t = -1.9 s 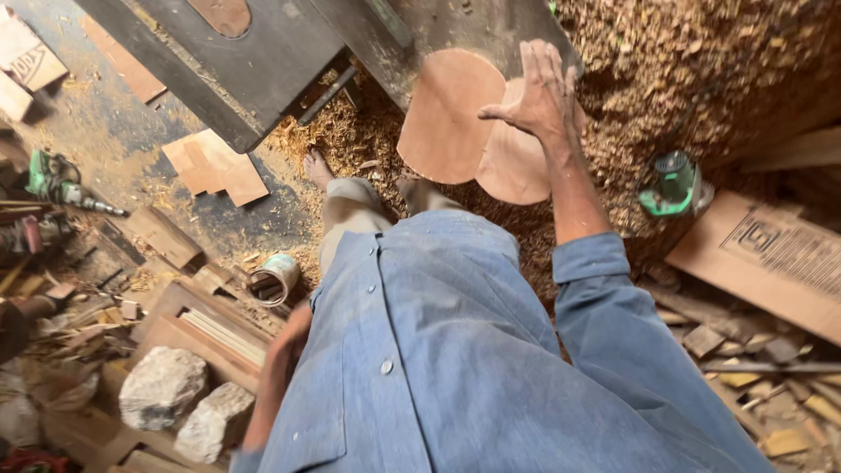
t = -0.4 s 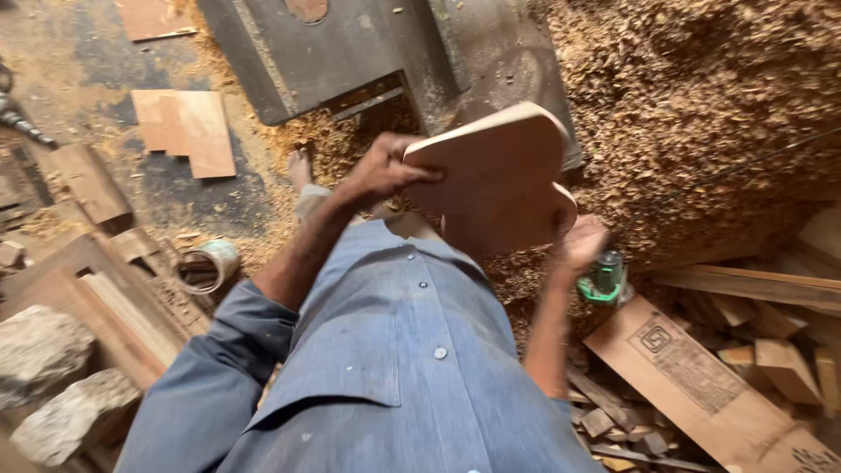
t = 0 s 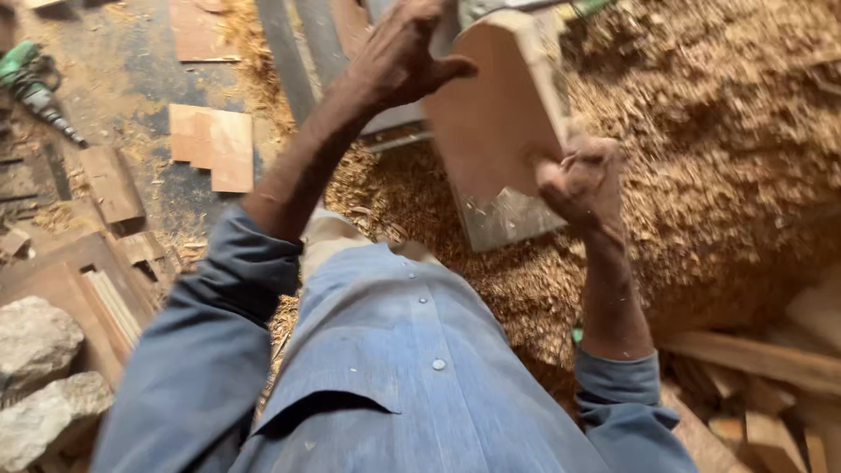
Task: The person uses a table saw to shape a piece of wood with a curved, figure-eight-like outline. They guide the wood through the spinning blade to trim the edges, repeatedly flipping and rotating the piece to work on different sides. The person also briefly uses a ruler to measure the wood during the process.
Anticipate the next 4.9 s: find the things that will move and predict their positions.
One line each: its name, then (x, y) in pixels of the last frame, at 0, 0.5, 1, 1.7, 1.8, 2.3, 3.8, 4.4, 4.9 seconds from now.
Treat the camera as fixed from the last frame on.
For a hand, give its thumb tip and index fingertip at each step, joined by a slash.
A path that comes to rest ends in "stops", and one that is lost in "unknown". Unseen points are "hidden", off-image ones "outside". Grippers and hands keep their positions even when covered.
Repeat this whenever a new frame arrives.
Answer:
figure-eight plywood board: (497, 108) (489, 52) outside outside outside outside (380, 140) (383, 126) (373, 97)
left hand: (470, 78)/(464, 21) (494, 120)/(470, 87) (467, 65)/(455, 28) outside outside outside (357, 183)/(358, 184) (357, 174)/(357, 175) (347, 143)/(349, 144)
right hand: (550, 151)/(552, 136) (515, 51)/(531, 51) outside outside outside outside (434, 188)/(425, 192) (434, 177)/(427, 184) (423, 147)/(417, 154)

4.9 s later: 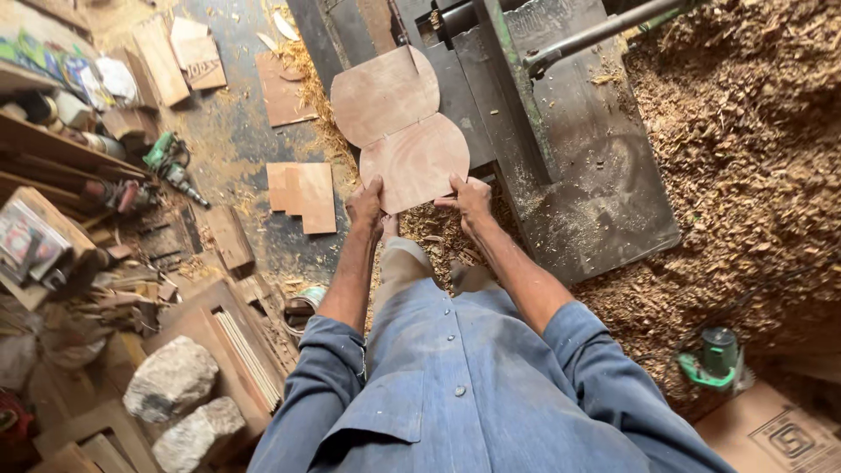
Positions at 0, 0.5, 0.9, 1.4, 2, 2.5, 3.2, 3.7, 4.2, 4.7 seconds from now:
figure-eight plywood board: (399, 130) (394, 119) (387, 95) (377, 69) (417, 174) (421, 180) (415, 181) (411, 170) (396, 125) (392, 113)
left hand: (379, 178)/(382, 177) (372, 172)/(374, 174) (365, 145)/(362, 149) (356, 120)/(357, 129) (367, 221)/(365, 219) (402, 220)/(395, 204) (391, 228)/(392, 228) (386, 216)/(388, 217) (378, 175)/(376, 174) (376, 166)/(373, 168)
right hand: (454, 174)/(449, 182) (446, 164)/(441, 171) (437, 140)/(436, 151) (429, 116)/(430, 129) (475, 208)/(470, 214) (510, 233)/(512, 227) (462, 230)/(454, 232) (458, 218)/(452, 223) (448, 170)/(448, 180) (444, 162)/(445, 171)

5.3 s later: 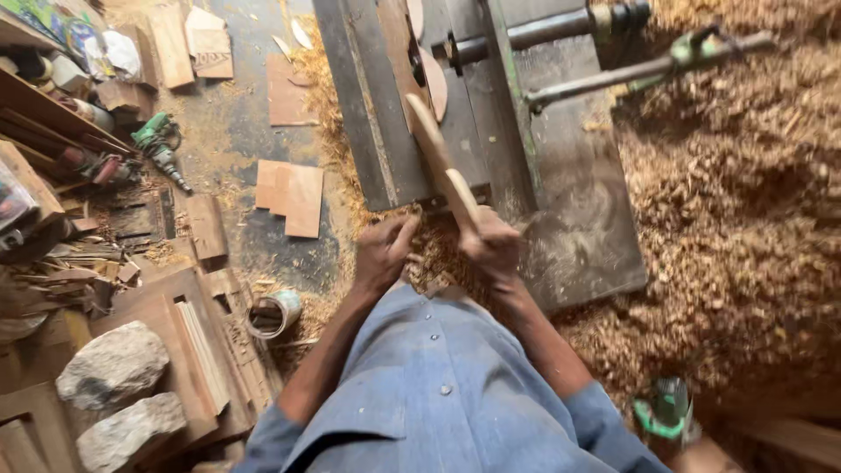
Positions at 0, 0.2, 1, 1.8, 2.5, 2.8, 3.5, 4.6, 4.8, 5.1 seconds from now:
figure-eight plywood board: (444, 164) (486, 107) (484, 119) (505, 86) (524, 160) (514, 118) (499, 64) (482, 100) (445, 213) (425, 252)
curved plywood offcut: (435, 83) (435, 83) (453, 153) (354, 296) (366, 276) (350, 276) (336, 259) (322, 318) (309, 326) hidden
left hand: (414, 229)/(419, 230) (380, 273)/(381, 271) (478, 186)/(449, 173) (376, 318)/(362, 317) (383, 297)/(368, 290) (370, 298)/(357, 294) (357, 285)/(345, 281) (337, 323)/(325, 318) (328, 334)/(312, 332) (137, 343)/(100, 346)
right hand: (473, 208)/(476, 218) (513, 154)/(515, 166) (517, 158)/(521, 165) (527, 118)/(534, 125) (543, 203)/(557, 195) (535, 152)/(551, 141) (515, 59)/(530, 33) (411, 115)/(415, 93) (383, 194)/(383, 172) (389, 243)/(387, 219)

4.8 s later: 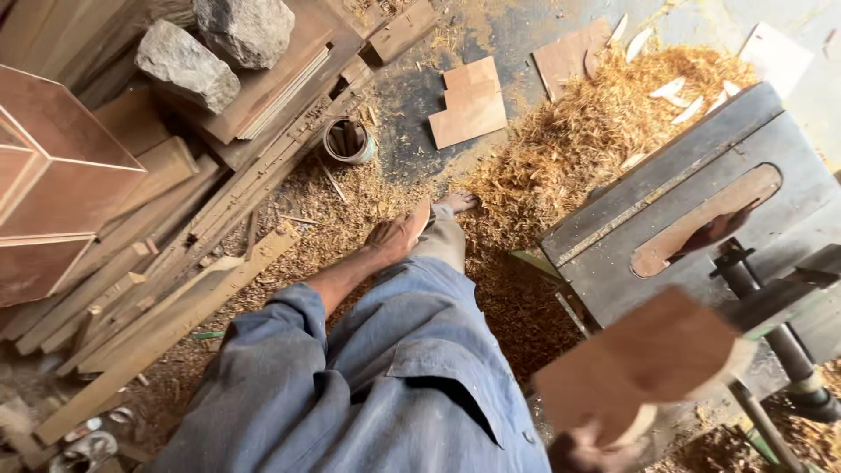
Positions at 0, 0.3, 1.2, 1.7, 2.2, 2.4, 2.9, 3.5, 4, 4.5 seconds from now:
figure-eight plywood board: (637, 365) (586, 359) (617, 388) (639, 360) (650, 357) (668, 343) (716, 318) (623, 415) (647, 419) (646, 364)
curved plywood offcut: (419, 218) hidden hidden (455, 18) stops
left hand: (415, 235)/(408, 214) (340, 60)/(321, 20) (592, 364)/(590, 366) (571, 353)/(568, 353) (578, 344)/(575, 346) (591, 331)/(590, 334) (641, 299)/(639, 300) (579, 392)/(601, 387) (650, 373)/(638, 373) (586, 370)/(586, 365)
right hand: (625, 281)/(652, 273) (577, 313)/(604, 302) (581, 442)/(566, 422) (593, 405)/(585, 402) (603, 398)/(591, 403) (620, 387)/(606, 392) (668, 357)/(652, 354) (588, 467)/(577, 454) (572, 452)/(564, 444) (595, 407)/(589, 400)

